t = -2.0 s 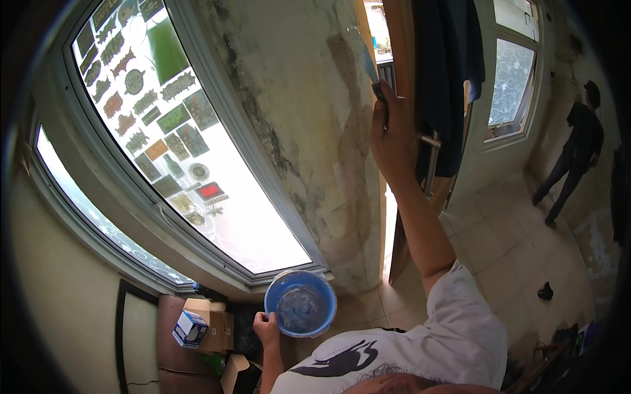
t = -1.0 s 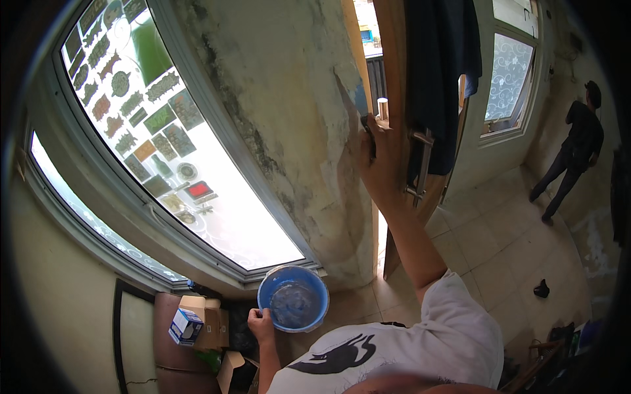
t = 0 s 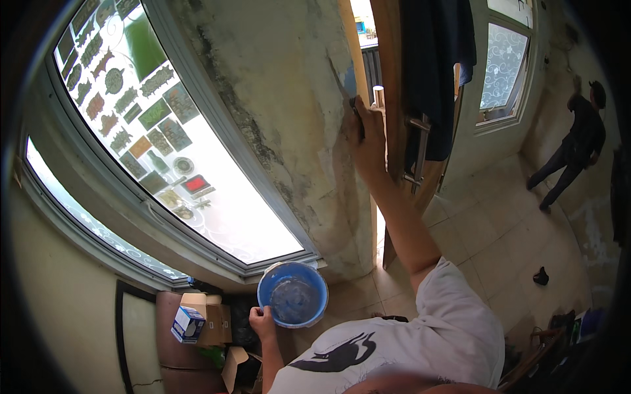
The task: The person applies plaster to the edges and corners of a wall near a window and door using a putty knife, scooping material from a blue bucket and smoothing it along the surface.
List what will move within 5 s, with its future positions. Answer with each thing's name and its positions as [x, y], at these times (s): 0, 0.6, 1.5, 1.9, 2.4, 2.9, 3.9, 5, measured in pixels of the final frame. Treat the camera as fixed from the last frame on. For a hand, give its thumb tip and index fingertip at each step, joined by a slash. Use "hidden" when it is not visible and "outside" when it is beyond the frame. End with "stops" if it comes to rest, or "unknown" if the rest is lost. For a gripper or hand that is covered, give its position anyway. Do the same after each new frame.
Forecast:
blue plastic bucket: [293, 295] [291, 296] [290, 297] [284, 297] [281, 300] [279, 301] [280, 303] [284, 305]
putty knife with dark handle: [351, 91] [358, 63] [361, 120] [366, 140] [363, 171] [354, 167] [367, 166] [361, 162]
left hand: [265, 307]/[263, 315] [263, 309]/[262, 316] [266, 311]/[265, 318] [264, 313]/[262, 318] [266, 318]/[262, 320] [266, 321]/[262, 323] stops
right hand: [353, 121]/[360, 100] [364, 95]/[368, 77] [368, 141]/[368, 124] [370, 166]/[373, 149] [367, 190]/[371, 174] [358, 188]/[360, 172] [369, 192]/[373, 176] [371, 175]/[365, 183]

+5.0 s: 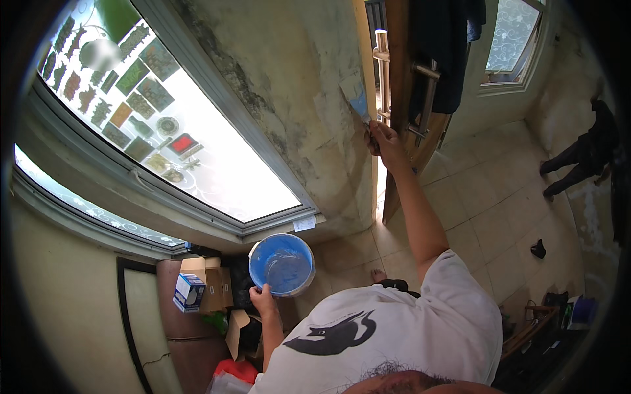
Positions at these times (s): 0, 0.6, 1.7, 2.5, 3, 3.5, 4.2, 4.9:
putty knife with dark handle: [362, 110] [368, 98] [369, 140] [368, 145] [368, 157] [369, 122] [368, 113] [357, 102]
right hand: [373, 124]/[366, 132] [381, 115]/[375, 130] [380, 148]/[374, 160] [377, 153]/[371, 164] [377, 167]/[372, 176] [374, 146]/[379, 126] [369, 138]/[377, 119] [363, 131]/[368, 112]

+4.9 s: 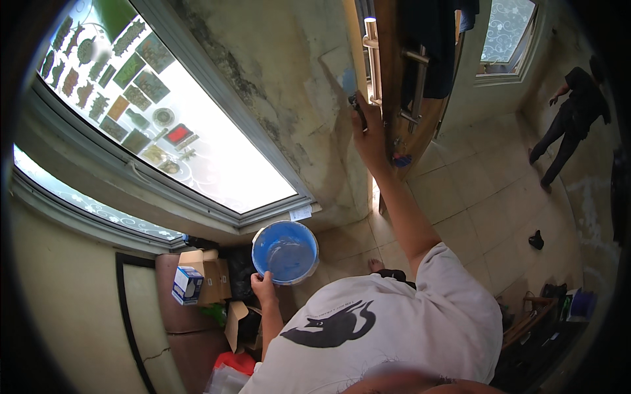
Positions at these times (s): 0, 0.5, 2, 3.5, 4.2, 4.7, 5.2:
putty knife with dark handle: [349, 89] [366, 113] [359, 65] [349, 41] [347, 49] [363, 79] [359, 131]
right hand: [355, 117]/[360, 99] [368, 134]/[372, 117] [367, 86]/[370, 67] [359, 65]/[358, 44] [354, 75]/[352, 54] [367, 107]/[368, 86] [364, 150]/[364, 133]

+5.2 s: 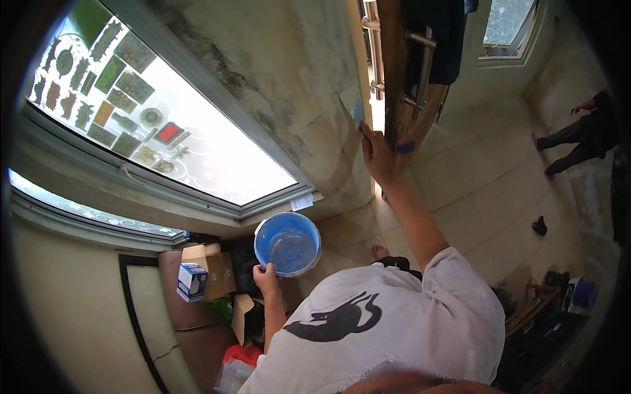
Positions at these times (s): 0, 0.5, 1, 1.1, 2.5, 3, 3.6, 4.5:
blue plastic bucket: [288, 244] [288, 243] [288, 247] [288, 245] [289, 242] [291, 243] [289, 245] [303, 234]
putty knife with dark handle: [359, 118] [350, 66] [351, 130] [354, 135] [357, 56] [378, 63] [364, 20] outside
left hand: [271, 264]/[267, 267] [271, 262]/[266, 265] [271, 268]/[267, 271] [271, 267]/[267, 270] [273, 261]/[269, 264] [275, 262]/[271, 265] [273, 266]/[270, 269] [288, 255]/[285, 259]
right hand: [364, 139]/[365, 121] [356, 97]/[360, 73] [357, 150]/[358, 132] [360, 154]/[361, 138] [364, 82]/[365, 61] [382, 77]/[383, 56] [376, 38]/[373, 20] outside

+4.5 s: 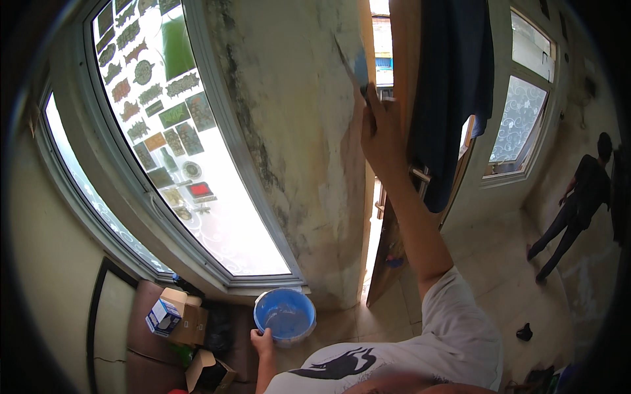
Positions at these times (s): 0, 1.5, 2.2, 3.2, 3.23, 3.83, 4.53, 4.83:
blue plastic bucket: [285, 316] [275, 303] [261, 315] [252, 316] [253, 316] [248, 311] stops
putty knife with dark handle: [361, 79] [372, 109] [272, 310] [265, 313] [265, 312] [245, 284] [235, 297] [237, 305]
left hand: [266, 329]/[262, 331] [256, 320]/[252, 323] [232, 325]/[227, 328] [233, 328]/[226, 332] [233, 328]/[226, 332] [225, 326]/[221, 331] stops
right hand: [367, 111]/[369, 86] [381, 142]/[381, 118] [288, 309]/[285, 304] [279, 309]/[280, 307] [278, 307]/[279, 304] [261, 300]/[259, 296] [253, 308]/[250, 304] [255, 321]/[252, 318]

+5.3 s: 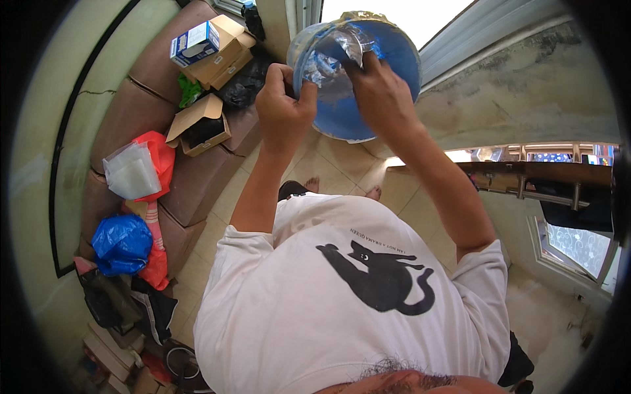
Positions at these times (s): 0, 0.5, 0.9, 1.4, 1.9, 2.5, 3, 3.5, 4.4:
blue plastic bucket: [354, 77] [350, 75] [352, 80] [362, 81] [368, 87] [363, 79] [349, 75] [342, 67] [310, 72]
putty knife with dark handle: [351, 53] [359, 40] [361, 42] [368, 48] [375, 56] [365, 50] [364, 62] [355, 70] [320, 80]
left hand: [309, 79]/[295, 80] [310, 72]/[295, 72] [320, 71]/[304, 67] [331, 71]/[313, 67] [340, 79]/[322, 73] [327, 69]/[310, 65] [316, 72]/[299, 74] [302, 69]/[286, 67] [269, 78]/[256, 78]
right hand: [362, 79]/[351, 66] [375, 67]/[363, 52] [383, 62]/[371, 47] [382, 75]/[375, 56] [386, 83]/[382, 65] [380, 75]/[374, 58] [377, 81]/[376, 77] [366, 85]/[367, 85] [333, 88]/[335, 82]

